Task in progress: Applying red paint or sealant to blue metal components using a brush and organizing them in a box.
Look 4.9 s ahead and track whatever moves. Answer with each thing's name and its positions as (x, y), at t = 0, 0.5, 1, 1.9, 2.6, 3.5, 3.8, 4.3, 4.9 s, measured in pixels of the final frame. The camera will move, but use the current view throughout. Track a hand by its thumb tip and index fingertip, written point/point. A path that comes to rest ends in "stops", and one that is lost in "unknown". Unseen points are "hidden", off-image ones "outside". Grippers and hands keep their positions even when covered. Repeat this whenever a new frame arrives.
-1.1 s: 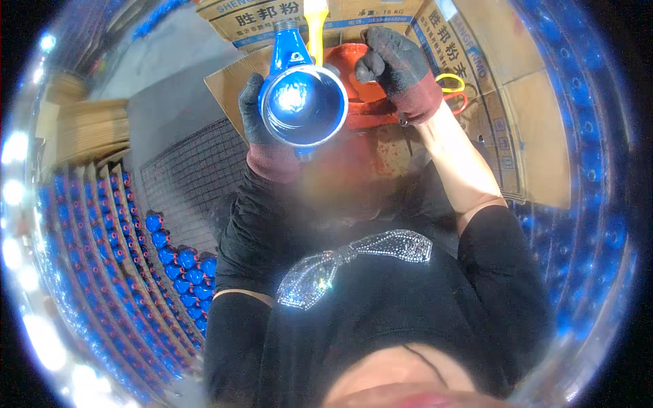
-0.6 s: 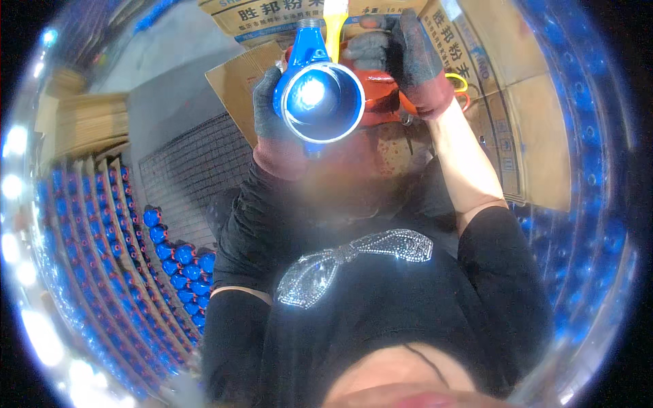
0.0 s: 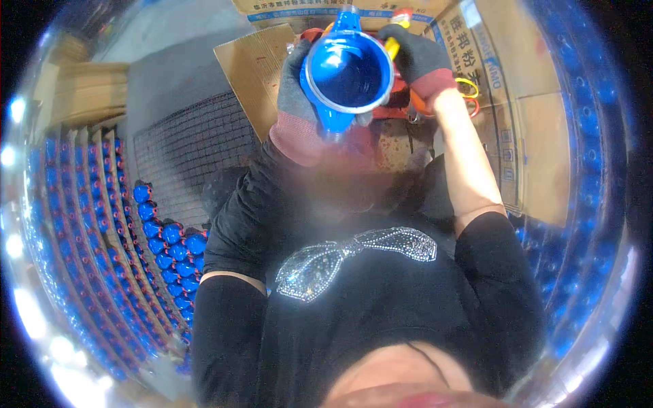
blue metal valve housing: (346, 71) (265, 48) (290, 38) (368, 52) (320, 55) (366, 87) (352, 65) (315, 58) (307, 65)
yellow-handled paintbrush: (394, 41) (377, 59) (386, 72) (458, 34) (430, 44) (429, 32) (437, 43) (416, 51) (420, 22)
left hand: (299, 44)/(362, 49) (224, 22)/(277, 2) (258, 35)/(286, 20) (365, 80)/(362, 30) (286, 43)/(332, 33) (352, 112)/(369, 68) (351, 91)/(345, 41) (289, 45)/(311, 34) (314, 52)/(309, 41)
right hand: (386, 53)/(376, 36) (373, 68)/(371, 56) (385, 79)/(381, 68) (448, 42)/(457, 23) (437, 60)/(447, 46) (419, 41)/(421, 30) (426, 53)/(431, 30) (422, 62)/(427, 49) (425, 31)/(428, 13)

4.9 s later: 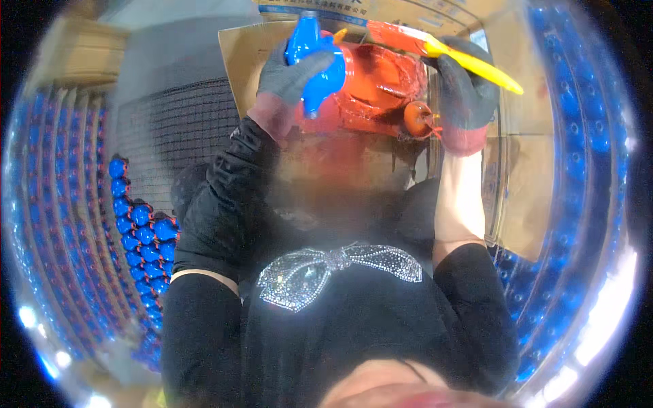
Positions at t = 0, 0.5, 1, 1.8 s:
blue metal valve housing: (316, 65) (348, 70) (351, 95) (270, 44)
yellow-handled paintbrush: (441, 49) (430, 65) (437, 61) (381, 82)
left hand: (328, 54)/(324, 43) (350, 96)/(337, 51) (324, 56)/(356, 51) (270, 41)/outside
right hand: (443, 58)/(451, 42) (421, 72)/(427, 56) (426, 62)/(430, 62) (376, 91)/(376, 81)

